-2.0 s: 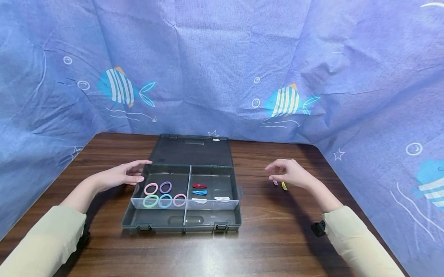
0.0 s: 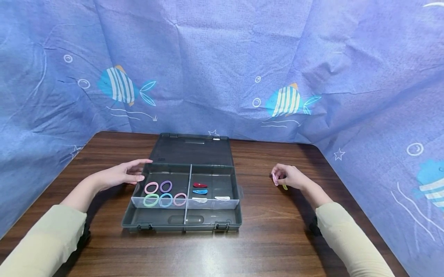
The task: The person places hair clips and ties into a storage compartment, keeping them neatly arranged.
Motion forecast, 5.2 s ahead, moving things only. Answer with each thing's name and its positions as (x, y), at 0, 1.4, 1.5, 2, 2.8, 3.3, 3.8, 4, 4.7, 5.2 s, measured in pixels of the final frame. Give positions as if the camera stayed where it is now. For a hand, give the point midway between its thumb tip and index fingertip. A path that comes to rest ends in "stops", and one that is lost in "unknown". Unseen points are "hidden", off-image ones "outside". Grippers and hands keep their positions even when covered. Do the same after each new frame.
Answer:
pink hair clip: (275, 179) (265, 164) (264, 163) (256, 158) (237, 161) (224, 171) (222, 184) (223, 188) (219, 192) (220, 192)
right hand: (275, 180) (264, 165) (264, 163) (256, 159) (236, 162) (223, 172) (219, 184) (220, 188) (220, 193) (220, 193)

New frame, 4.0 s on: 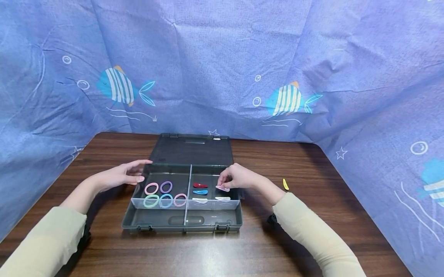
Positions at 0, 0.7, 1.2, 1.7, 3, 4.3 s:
right hand: (220, 189) (220, 193) (220, 194) (224, 187) (269, 179) (287, 184)

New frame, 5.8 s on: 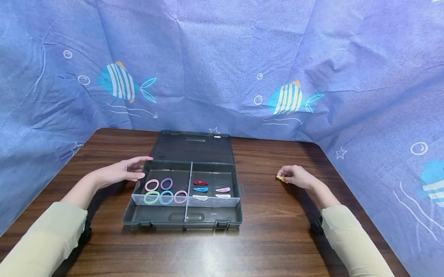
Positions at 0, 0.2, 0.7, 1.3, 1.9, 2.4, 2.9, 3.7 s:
yellow hair clip: (280, 178) (279, 176) (276, 168) (264, 161) (243, 159) (227, 166) (224, 176) (221, 182)
right hand: (282, 180) (281, 178) (277, 169) (265, 161) (244, 160) (228, 167) (223, 174) (222, 180)

